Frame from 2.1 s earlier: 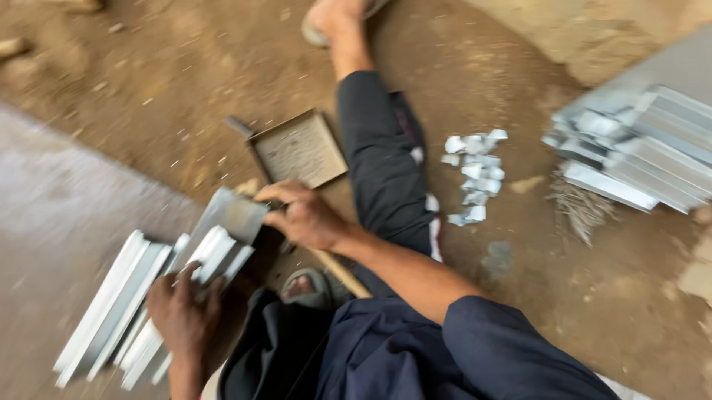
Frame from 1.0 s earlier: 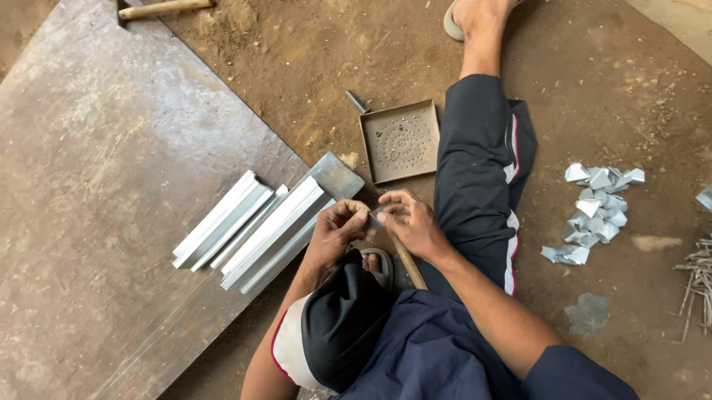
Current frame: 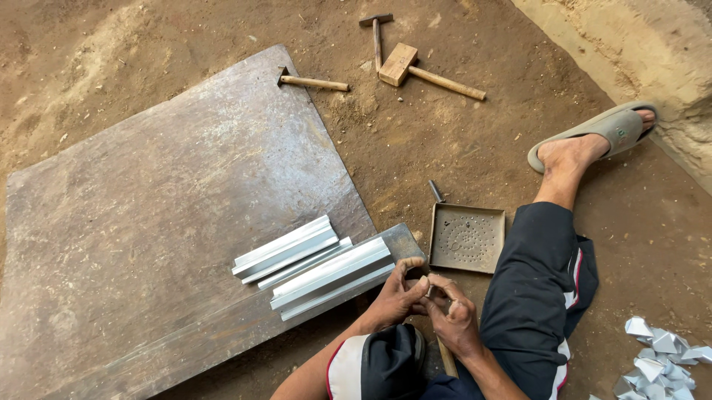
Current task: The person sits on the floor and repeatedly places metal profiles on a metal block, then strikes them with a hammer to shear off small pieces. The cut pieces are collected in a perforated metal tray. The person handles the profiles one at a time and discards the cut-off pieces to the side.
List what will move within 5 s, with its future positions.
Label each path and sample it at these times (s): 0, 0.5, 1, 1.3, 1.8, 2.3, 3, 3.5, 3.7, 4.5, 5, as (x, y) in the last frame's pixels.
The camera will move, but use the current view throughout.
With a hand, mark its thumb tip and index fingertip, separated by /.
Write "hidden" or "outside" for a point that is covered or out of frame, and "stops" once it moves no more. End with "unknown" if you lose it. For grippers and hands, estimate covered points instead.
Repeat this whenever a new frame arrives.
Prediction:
wooden-handled metal hammer: (445, 353) (445, 353) (445, 353) (445, 353) (445, 353) (445, 353) (468, 318) (460, 271) (458, 273) (457, 286) (441, 326)
folded silver metal profile: (333, 279) (333, 279) (354, 277) (361, 276) (360, 276) (356, 270) stops
small folded metal end cap: (429, 290) (428, 284) (432, 257) (419, 258) (416, 261) (410, 254) hidden hidden hidden hidden hidden
left hand: (425, 281)/(422, 266) (427, 292)/(426, 288) (377, 285)/(373, 262) (385, 279)/(378, 259) (385, 279)/(380, 261) (408, 271)/(412, 237) (419, 262)/(413, 239) (415, 260)/(413, 239) (413, 261)/(415, 240) (411, 260)/(415, 238) (413, 262)/(419, 248)
right hand: (425, 299)/(426, 279) (430, 295)/(430, 275) (427, 267)/(426, 248) (415, 270)/(408, 248) (411, 273)/(408, 252) (419, 294)/(433, 307) (457, 320)/(465, 328) (454, 284)/(462, 310) (454, 279)/(455, 308) (455, 285)/(455, 314) (438, 291)/(448, 282)

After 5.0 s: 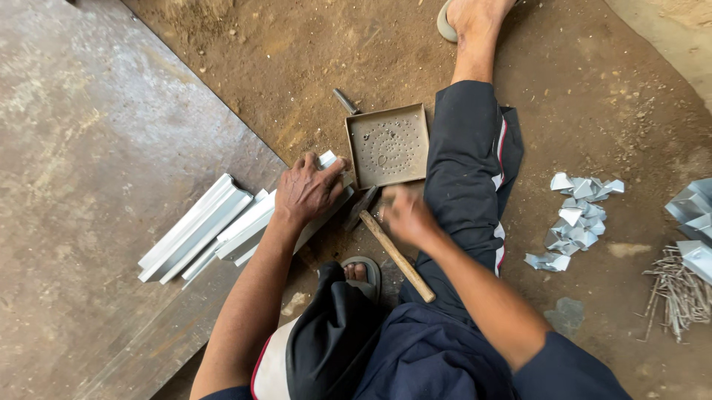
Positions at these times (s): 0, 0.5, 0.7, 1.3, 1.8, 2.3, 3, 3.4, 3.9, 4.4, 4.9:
wooden-handled metal hammer: (386, 243) (386, 243) (386, 243) (386, 243) (386, 243) (391, 245) (356, 199) (347, 189) (404, 226) (427, 233) (434, 205)
folded silver metal profile: (279, 212) (281, 215) (280, 214) (288, 207) (282, 198) (286, 208) (290, 209) (287, 206) (286, 204) (288, 202) (278, 201)
left hand: (340, 183)/(342, 165) (344, 187)/(345, 170) (352, 182)/(348, 168) (333, 158)/(333, 150) (315, 138)/(328, 146) (332, 152)/(337, 148) (331, 145)/(343, 148) (333, 145)/(344, 146) (328, 140)/(344, 154) (327, 139)/(341, 148) (313, 174)/(312, 148)
right hand: (376, 203)/(383, 189) (359, 131)/(360, 135) (369, 122)/(367, 131) (361, 201)/(359, 198) (340, 175)/(336, 174) (378, 223)/(390, 211) (384, 218)/(386, 226) (375, 214)/(389, 228) (388, 233)/(384, 233) (381, 213)/(390, 222) (436, 235)/(442, 256)

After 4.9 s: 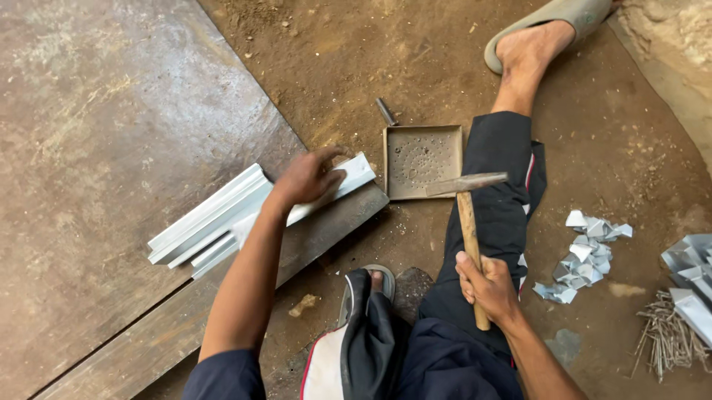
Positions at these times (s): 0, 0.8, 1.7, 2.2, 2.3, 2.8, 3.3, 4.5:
wooden-handled metal hammer: (469, 228) (452, 226) (438, 245) (419, 260) stops
folded silver metal profile: (304, 201) (329, 242) stops
left hand: (345, 179)/(345, 153) (356, 220)/(369, 200) (361, 217)/(375, 195) (365, 217)/(376, 196) (365, 220)/(377, 196) (364, 224)/(377, 199) stops
right hand: (460, 255)/(462, 277) (444, 232)/(448, 255) (426, 263)/(437, 268) (410, 160)/(410, 160) (400, 147)/(399, 148) (392, 146)/(390, 152) (397, 193)/(393, 191) (374, 196)/(374, 179)

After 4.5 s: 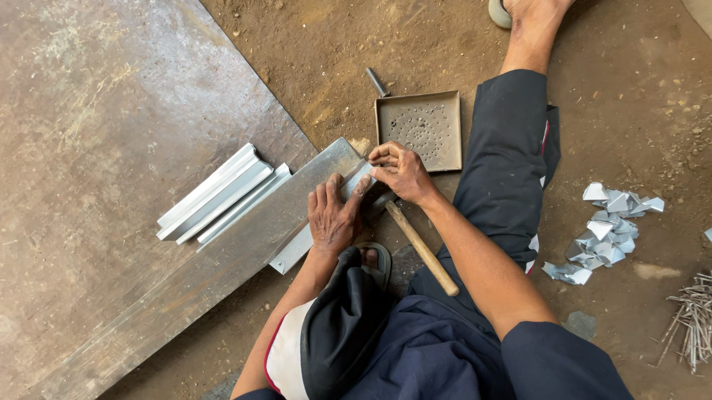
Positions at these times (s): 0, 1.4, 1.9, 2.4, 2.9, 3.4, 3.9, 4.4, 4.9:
wooden-handled metal hammer: (413, 237) (410, 201) (423, 212) (440, 214) (618, 316) (465, 199) (421, 201) (382, 195) (410, 231)
folded silver metal profile: (324, 219) (335, 211) (332, 214) (333, 211) (332, 212) (321, 215) (276, 215) stops
left hand: (356, 200)/(365, 175) (375, 192)/(372, 147) (377, 190)/(372, 148) (375, 190)/(368, 145) (377, 188)/(369, 150) (371, 187)/(359, 162) (326, 199)/(319, 173) (331, 196)/(316, 167) (315, 202)/(297, 163)
right hand: (367, 170)/(367, 153) (421, 226)/(432, 244) (424, 228)/(427, 231) (445, 245)/(433, 253) (525, 268)/(500, 265) (468, 229)/(457, 255) (428, 228)/(430, 253) (391, 215)/(403, 231) (407, 252)/(428, 257)

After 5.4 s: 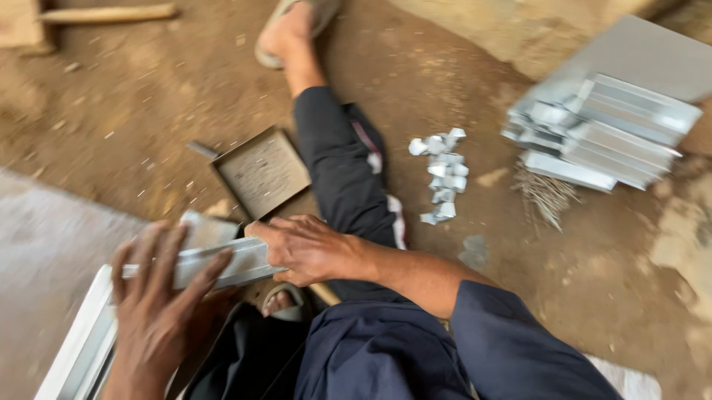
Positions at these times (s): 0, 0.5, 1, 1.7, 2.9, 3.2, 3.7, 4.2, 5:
folded silver metal profile: (206, 267) (600, 173) (571, 185) stops
folded silver metal profile: (85, 339) (85, 339) (85, 339) (63, 340) (147, 345) (151, 335) (148, 345) stops
left hand: (216, 297)/(214, 257) (168, 293)/(137, 280) unknown
right hand: (282, 281)/(270, 248) (563, 164)/(574, 173) (413, 163)/(415, 159) (322, 201)/(327, 201) (408, 184)/(412, 180) (435, 214)/(438, 213) (435, 222)/(436, 222) (429, 224)/(427, 221) (426, 202)/(427, 197)

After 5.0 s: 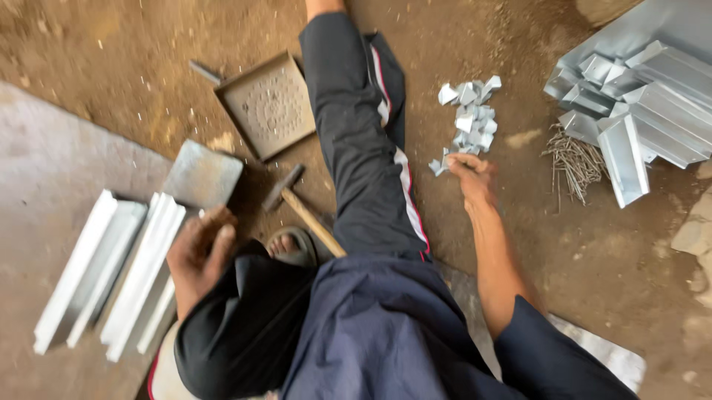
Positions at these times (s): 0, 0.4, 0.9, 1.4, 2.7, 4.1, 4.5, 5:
folded silver metal profile: (148, 278) (148, 278) (148, 278) (148, 278) (148, 278) (170, 222) (170, 220) (176, 203)
small folded metal end cap: hidden (468, 154) (289, 218) (262, 205) (266, 203) (222, 161) hidden hidden
left hand: (227, 229)/(222, 211) (238, 229)/(232, 210) (254, 213)/(274, 207) (246, 208)/(253, 207) (270, 208)/(272, 212) (205, 197)/(180, 183) (222, 184)/(187, 144) (220, 156)/(204, 129)
right hand: (450, 157)/(451, 153) (460, 159)/(467, 147) (307, 208)/(303, 198) (267, 217)/(262, 191) (270, 211)/(262, 191) (226, 171)/(204, 157) (240, 187)/(240, 179) (294, 225)/(311, 225)

